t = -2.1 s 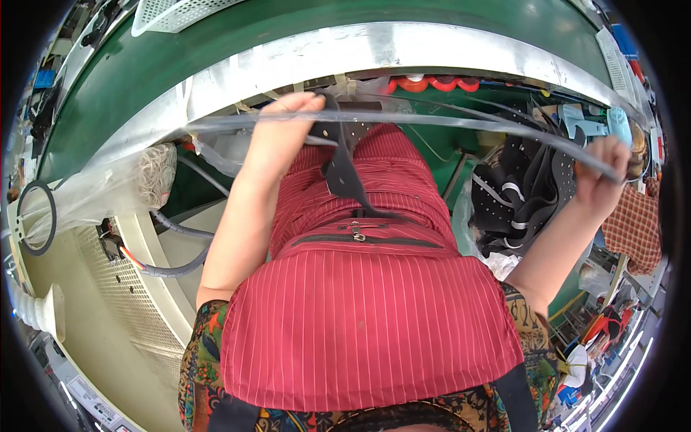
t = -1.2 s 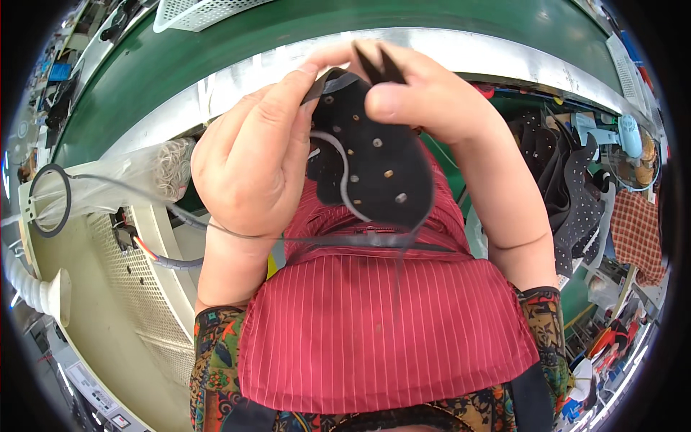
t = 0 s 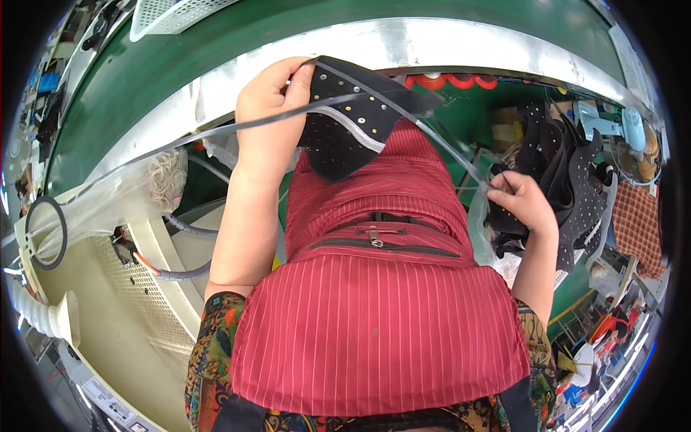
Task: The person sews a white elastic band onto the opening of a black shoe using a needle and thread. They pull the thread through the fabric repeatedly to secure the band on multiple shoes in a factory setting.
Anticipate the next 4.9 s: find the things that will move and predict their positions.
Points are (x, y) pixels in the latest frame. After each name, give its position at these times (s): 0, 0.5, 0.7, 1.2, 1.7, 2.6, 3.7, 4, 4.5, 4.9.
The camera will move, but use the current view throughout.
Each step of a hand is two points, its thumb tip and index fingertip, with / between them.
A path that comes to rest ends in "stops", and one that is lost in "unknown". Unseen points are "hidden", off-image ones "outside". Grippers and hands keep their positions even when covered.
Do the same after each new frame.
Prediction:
black studded shoe upper: (351, 113) (331, 126) (328, 107) (348, 115) (346, 124) (344, 141) (336, 148) (323, 146) (338, 149) (345, 143)
long black tape strip: (275, 117) (370, 119) (297, 158) (250, 229) (248, 253) (248, 255) (246, 256) (245, 249) stops
thread snips: (503, 186) (510, 174) (514, 168) (524, 149) (426, 80) (378, 87) (364, 105) (348, 132) (365, 105) (372, 94)
left hand: (309, 69)/(307, 61) (298, 88)/(294, 86) (285, 60)/(287, 62) (311, 74)/(317, 68) (310, 96)/(317, 87) (317, 101)/(322, 93) (311, 111)/(321, 112) (302, 111)/(313, 108) (309, 111)/(321, 107) (315, 114)/(322, 107)
right hand: (494, 192)/(497, 186) (642, 167)/(639, 162) (596, 206)/(599, 209) (509, 153)/(514, 122) (383, 90)/(377, 68) (342, 102)/(339, 97) (340, 115)/(338, 106) (340, 129)/(334, 117) (337, 113)/(338, 105) (340, 108)/(348, 105)

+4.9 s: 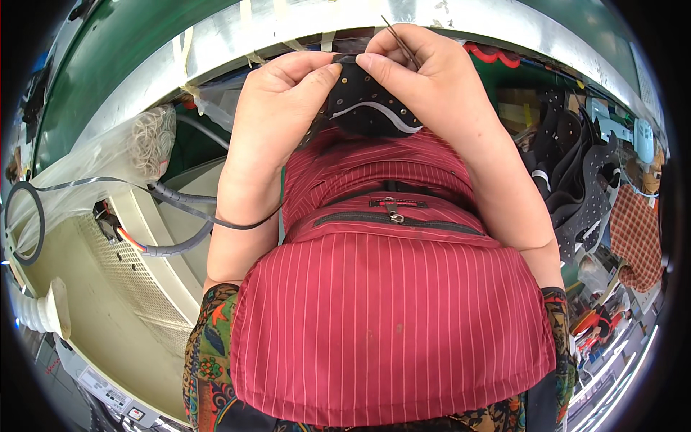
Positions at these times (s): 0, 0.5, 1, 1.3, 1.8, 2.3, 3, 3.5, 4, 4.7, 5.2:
black studded shoe upper: (367, 103) (366, 109) (348, 79) (346, 78) (346, 74) (343, 78) (334, 94) (356, 77) (384, 124) (372, 122) (367, 117)
long black tape strip: (246, 227) (248, 229) (240, 226) (240, 227) (237, 230) (238, 227) (231, 229) (229, 243) (194, 257) (209, 247) (230, 250)
thread snips: (406, 50) (389, 48) (446, 81) (493, 58) (484, 45) (461, 44) (415, 52) (518, 54) (514, 52) (465, 24) (436, 65)
left hand: (334, 66)/(342, 59) (338, 67)/(341, 60) (278, 49)/(288, 48) (279, 55)/(293, 52) (270, 52)/(279, 46) (253, 59)/(269, 48) (218, 75)/(236, 63) (267, 87)/(279, 47) (357, 116)/(370, 104) (366, 108)/(393, 82) (356, 99)/(378, 70)
right hand: (367, 61)/(374, 59) (361, 64)/(373, 61) (411, 75)/(419, 75) (435, 52)/(444, 55) (428, 41)/(440, 45) (409, 47)/(426, 55) (379, 56)/(380, 61) (455, 63)/(474, 71) (444, 78)/(464, 84) (402, 52)/(407, 37) (431, 53)/(437, 34)

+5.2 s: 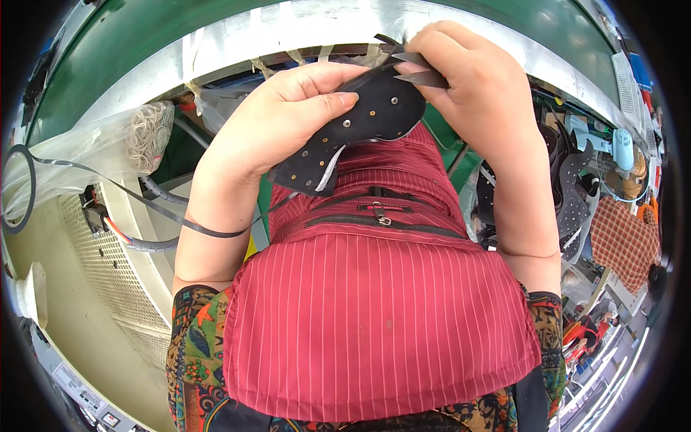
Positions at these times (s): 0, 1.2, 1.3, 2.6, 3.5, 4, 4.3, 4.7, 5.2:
black studded shoe upper: (362, 117) (340, 116) (337, 116) (336, 130) (338, 128) (341, 138) (336, 138) (367, 128) (343, 125)
long black tape strip: (225, 234) (214, 245) (209, 242) (223, 240) (231, 221) (237, 207) (243, 208) (235, 223) (229, 222)
thread snips: (423, 73) hidden hidden (456, 65) (406, 71) (397, 100) (418, 132) (490, 103) (472, 80)
left hand: (355, 99)/(374, 77) (318, 106)/(343, 77) (311, 108)/(336, 79) (322, 120)/(343, 92) (321, 125)/(355, 73) (337, 74)/(363, 88) (345, 60)/(363, 88) (348, 150)/(371, 105) (329, 123)/(347, 85)
right hand: (420, 63)/(426, 48) (502, 52)/(505, 50) (525, 51)/(526, 50) (429, 62)/(426, 68) (382, 80)/(386, 79) (375, 115)/(387, 103) (393, 130)/(401, 126) (460, 103)/(462, 101) (445, 87)/(443, 62)

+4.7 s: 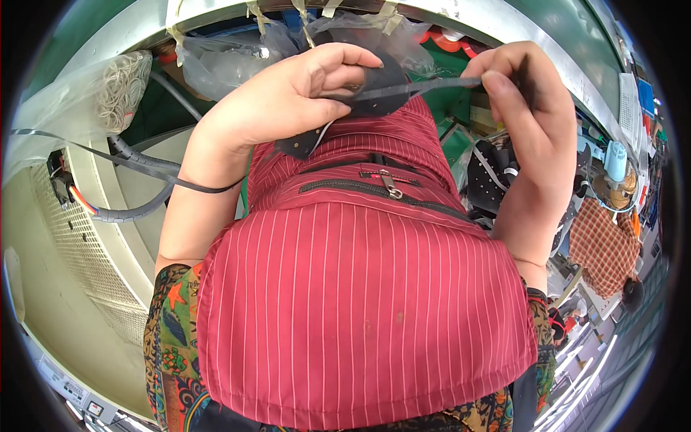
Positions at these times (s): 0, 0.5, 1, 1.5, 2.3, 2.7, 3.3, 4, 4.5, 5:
black studded shoe upper: (373, 89) (346, 82) (342, 83) (335, 90) (352, 83) (348, 82) (352, 77) (354, 77) (343, 72) (344, 72)
long black tape strip: (211, 190) (205, 188) (206, 191) (214, 182) (209, 189) (205, 193) (206, 190) (204, 192) (202, 192) (197, 199)
thread snips: (520, 86) (499, 58) (419, 42) (414, 68) (425, 20) (411, 26) (444, 30) (437, 18) (466, 14) (431, 72)
left hand: (348, 111)/(379, 65) (331, 78)/(355, 39) (328, 74)/(353, 36) (342, 66)/(362, 32) (335, 71)/(363, 43) (339, 72)/(364, 40) (354, 57)/(365, 43) (350, 64)/(368, 42) (333, 57)/(349, 26) (336, 64)/(352, 30)
right hand: (489, 79)/(490, 77) (469, 59)/(470, 33) (395, 59)/(402, 48) (385, 80)/(390, 74) (399, 32)/(406, 42) (384, 40)/(393, 40) (423, 36)/(442, 38) (418, 25)/(438, 32) (438, 7)/outside (436, 44)/(406, 70)

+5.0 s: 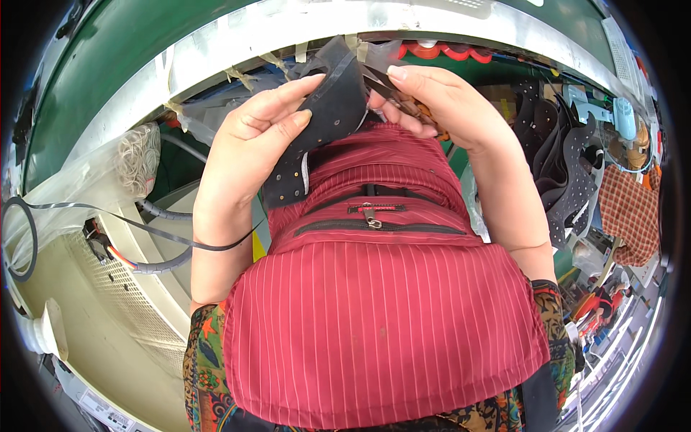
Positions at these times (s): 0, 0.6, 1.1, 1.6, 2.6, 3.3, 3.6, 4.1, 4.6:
black studded shoe upper: (333, 108) (337, 106) (349, 110) (363, 92) (450, 105) (573, 187) stops
long black tape strip: (221, 247) (222, 250) (222, 257) (222, 257) hidden (344, 190) (266, 227) (271, 220) (184, 187)
thread snips: (399, 97) (401, 74) (402, 52) (462, 47) hidden hidden hidden hidden hidden
left hand: (309, 115)/(317, 79) (315, 119)/(324, 82) (325, 119)/(335, 97) (307, 141)/(308, 128) (373, 192)/(353, 101) (370, 191)/(391, 175) (389, 203)/(402, 188) (365, 200)/(380, 190) (203, 124)/(195, 115)
right hand: (395, 69)/(377, 101) (383, 68)/(376, 72) (359, 68)/(354, 36) (427, 35)/(422, 15) (566, 108)/(566, 93) (554, 251)/(550, 254) (520, 155)/(518, 145) (405, 195)/(401, 183) (470, 125)/(471, 125)

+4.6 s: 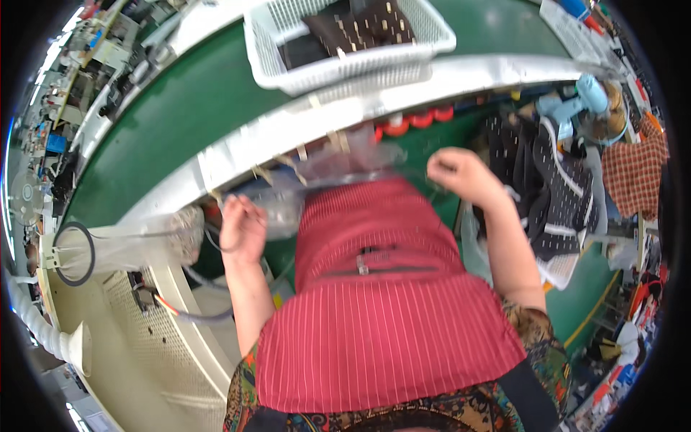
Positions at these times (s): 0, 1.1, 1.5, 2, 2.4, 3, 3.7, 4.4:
long black tape strip: (227, 246) (372, 176) (323, 185) (270, 179) (171, 224) (145, 303) (234, 268) (362, 215)
thread snips: hidden hidden (445, 151) (416, 181) hidden hidden hidden (485, 149)
left hand: (239, 208)/(232, 201) (350, 192)/(356, 194) (318, 191)/(319, 184) (241, 172)/(249, 167) (45, 281)/(43, 275) (59, 300)/(56, 271) (377, 182)/(382, 178) (311, 221)/(310, 216)
right hand: (432, 173)/(435, 173) (399, 171)/(401, 163) (428, 157)/(435, 155) (403, 184)/(410, 179) (434, 165)/(439, 166) (451, 152)/(450, 141) (392, 147)/(380, 145) (502, 114)/(489, 105)

